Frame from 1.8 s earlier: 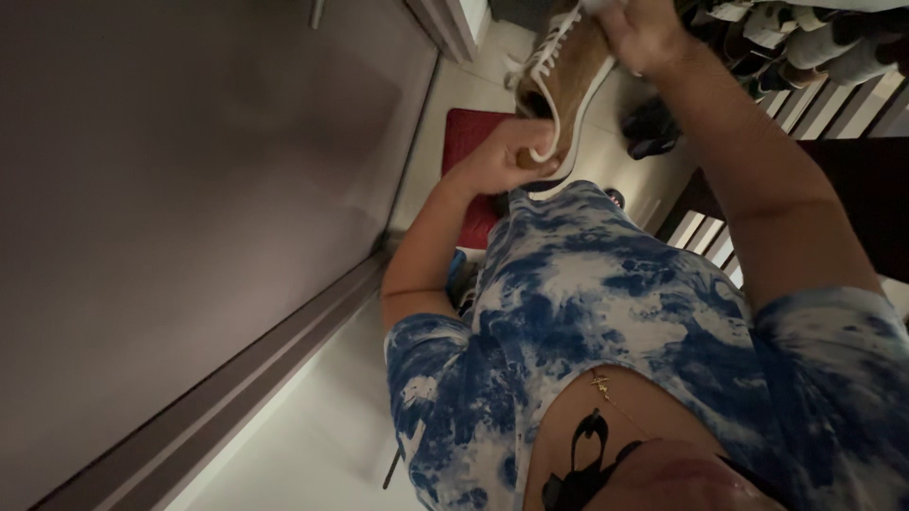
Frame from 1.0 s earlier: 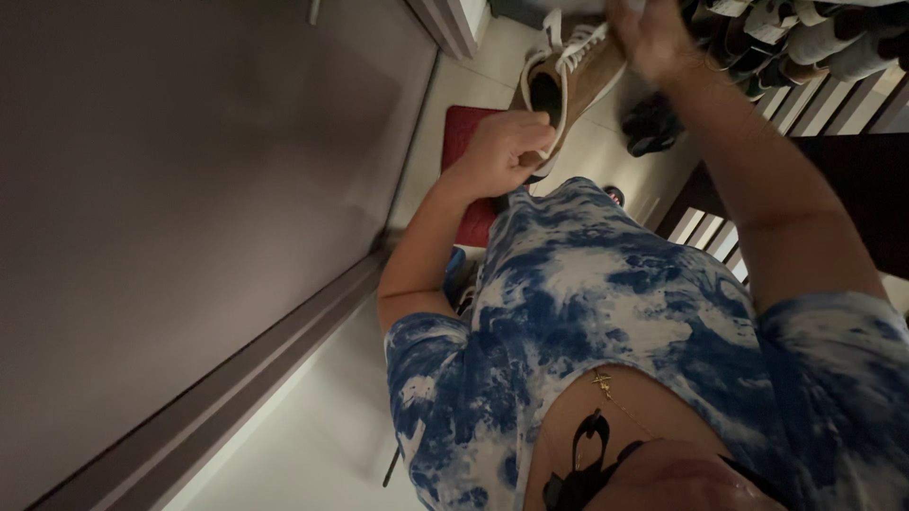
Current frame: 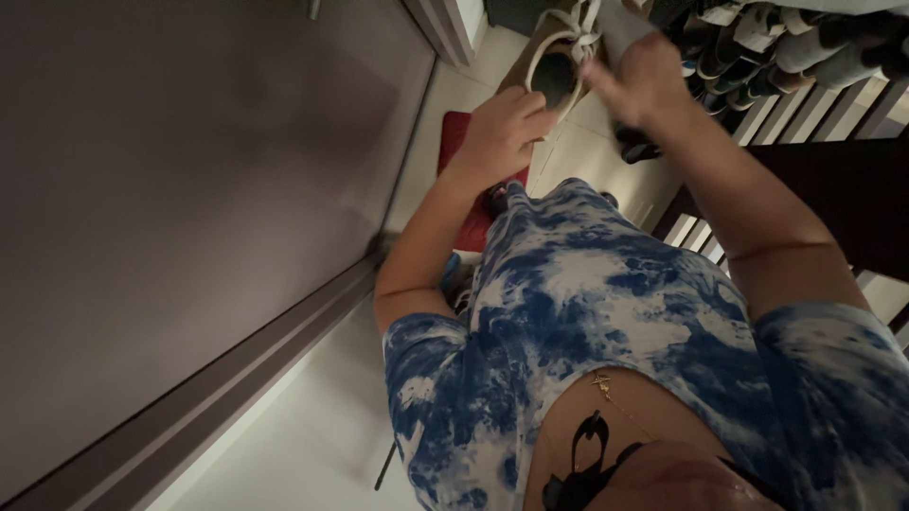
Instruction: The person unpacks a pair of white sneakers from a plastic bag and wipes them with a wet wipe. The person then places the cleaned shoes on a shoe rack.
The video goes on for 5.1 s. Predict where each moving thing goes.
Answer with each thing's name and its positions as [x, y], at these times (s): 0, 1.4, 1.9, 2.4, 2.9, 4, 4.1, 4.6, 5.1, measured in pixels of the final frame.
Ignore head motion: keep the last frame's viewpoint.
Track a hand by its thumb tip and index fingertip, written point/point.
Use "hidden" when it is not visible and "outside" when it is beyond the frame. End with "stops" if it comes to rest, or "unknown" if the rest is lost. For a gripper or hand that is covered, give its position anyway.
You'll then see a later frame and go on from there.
brown sneaker with white laces: [565, 54] [558, 52] [544, 57] [561, 56] [599, 46] [575, 96] [579, 112] [557, 90] [570, 84]
white wet wipe: [622, 28] [674, 42] [595, 19] [593, 19] [706, 14] [621, 6] [622, 5] [615, 16] outside
left hand: [541, 124]/[549, 124] [559, 78]/[563, 55] [583, 79]/[581, 82] [585, 91]/[590, 78] [599, 81]/[606, 69] [613, 102]/[592, 55] [604, 158]/[589, 79] [593, 109]/[580, 93] [604, 117]/[580, 99]
right hand: [579, 68]/[629, 83] [662, 30]/[673, 9] [584, 47]/[568, 23] [607, 37]/[612, 1] [676, 15]/outside [625, 27]/[601, 10] [621, 42]/outside [613, 51]/outside outside

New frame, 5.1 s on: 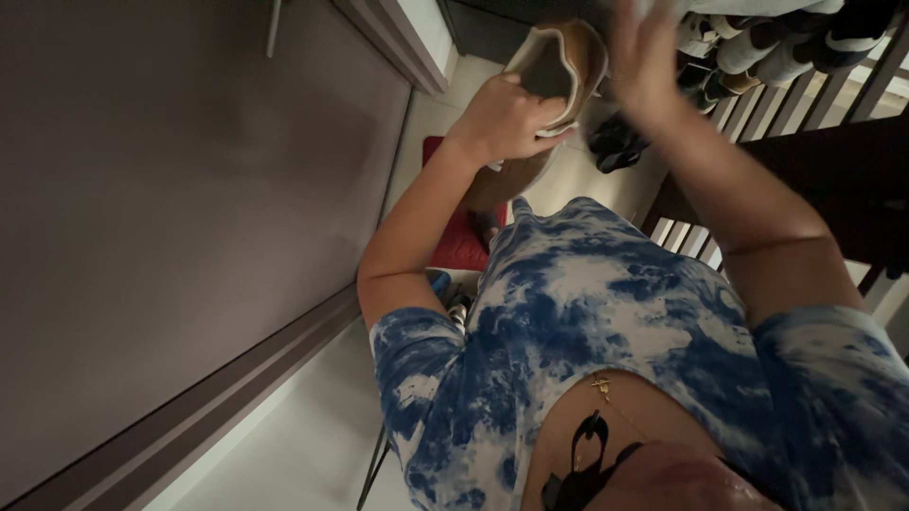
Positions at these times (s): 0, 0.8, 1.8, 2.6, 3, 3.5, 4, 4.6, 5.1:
brown sneaker with white laces: [540, 106] [531, 94] [502, 77] [485, 76] [521, 84] [484, 73] [497, 55] [524, 64] [536, 62]
white wet wipe: [636, 14] [582, 32] [544, 113] [580, 96] [529, 66] [525, 114] [669, 51] [542, 41] [529, 20]
left hand: [574, 135]/[550, 119] [557, 64]/[537, 34] [517, 55]/[499, 23] [455, 19]/[448, 8] [495, 31]/[497, 6] [426, 24]/[441, 10] [448, 53]/[461, 44] [501, 52]/[527, 43] [509, 54]/[536, 46]
right hand: outside [573, 67]/[561, 40] [545, 147]/[538, 115] [582, 115]/[569, 100] [531, 91]/[519, 48] [555, 143]/[528, 99] [719, 7]/[688, 19] [540, 68]/[535, 48] [561, 42]/[562, 28]

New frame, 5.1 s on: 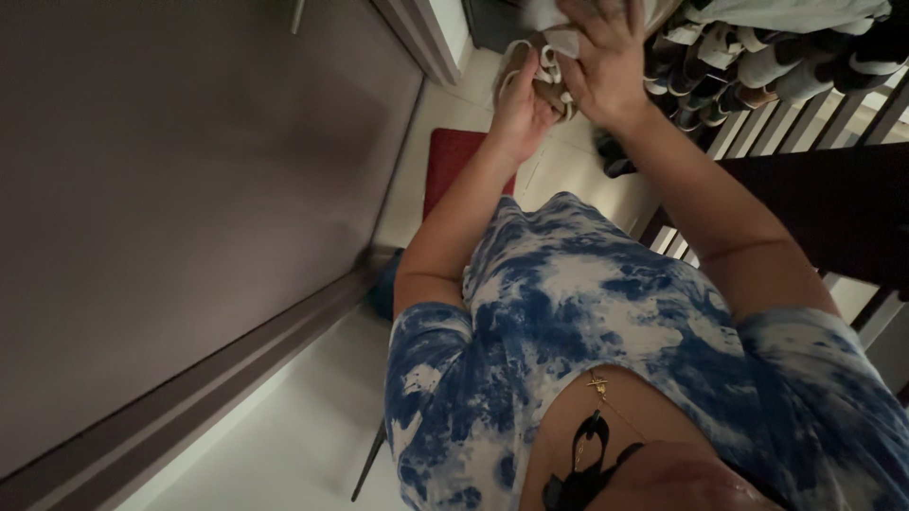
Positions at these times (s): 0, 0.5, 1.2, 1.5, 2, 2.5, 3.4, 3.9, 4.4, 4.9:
brown sneaker with white laces: [557, 64] [558, 42] [540, 48] [535, 71] [537, 85] [517, 63] [485, 64] [462, 54] [495, 50] [503, 51]
white wet wipe: [554, 21] [563, 32] [575, 45] [545, 52] [533, 31] [552, 58] [502, 45] [494, 46] [561, 47] [626, 47]
left hand: [530, 54]/[558, 47] [506, 55]/[535, 43] [581, 78]/[561, 61] [593, 102]/[533, 69] [553, 115]/[543, 106] [528, 76]/[528, 50] [499, 78]/[492, 82] [465, 52]/[466, 32] [513, 69]/[513, 38] [465, 54]/[479, 25]

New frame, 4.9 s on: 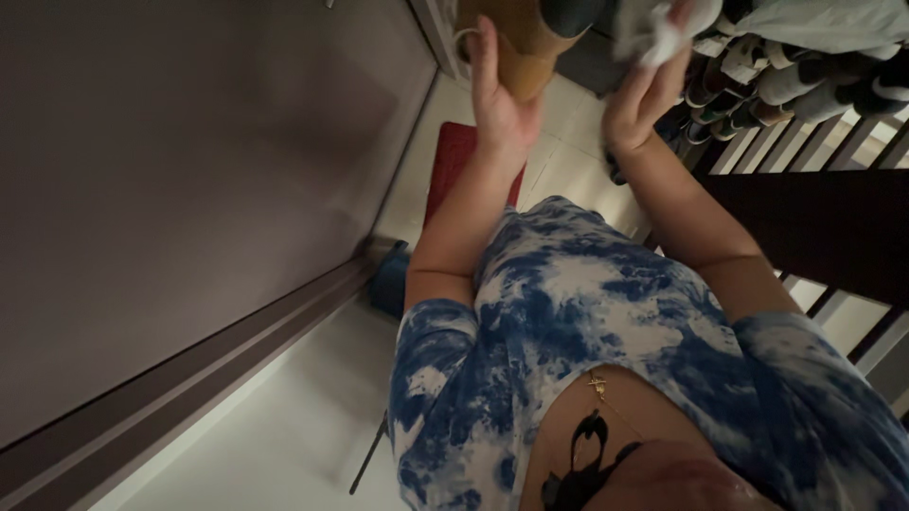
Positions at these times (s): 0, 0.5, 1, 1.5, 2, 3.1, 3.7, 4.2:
brown sneaker with white laces: [523, 35] [526, 43] [566, 74] [570, 96] [664, 130] [737, 47] [762, 12] hidden
white wet wipe: [653, 34] [587, 24] [613, 107] [631, 161] [644, 235] [707, 100] [733, 37] [738, 13]
left hand: [483, 38]/[498, 7] [513, 58]/[537, 40] [520, 83]/[547, 72] [603, 107]/[605, 113] [694, 182]/[669, 168] [610, 149]/[608, 147] [610, 153]/[609, 146] [617, 149]/[618, 146]
right hand: [650, 64]/[668, 21] [570, 67]/[580, 8] [652, 23]/[637, 10] [623, 149]/[645, 128] [648, 194]/[659, 189] [742, 55]/[750, 49] [745, 25]/outside outside

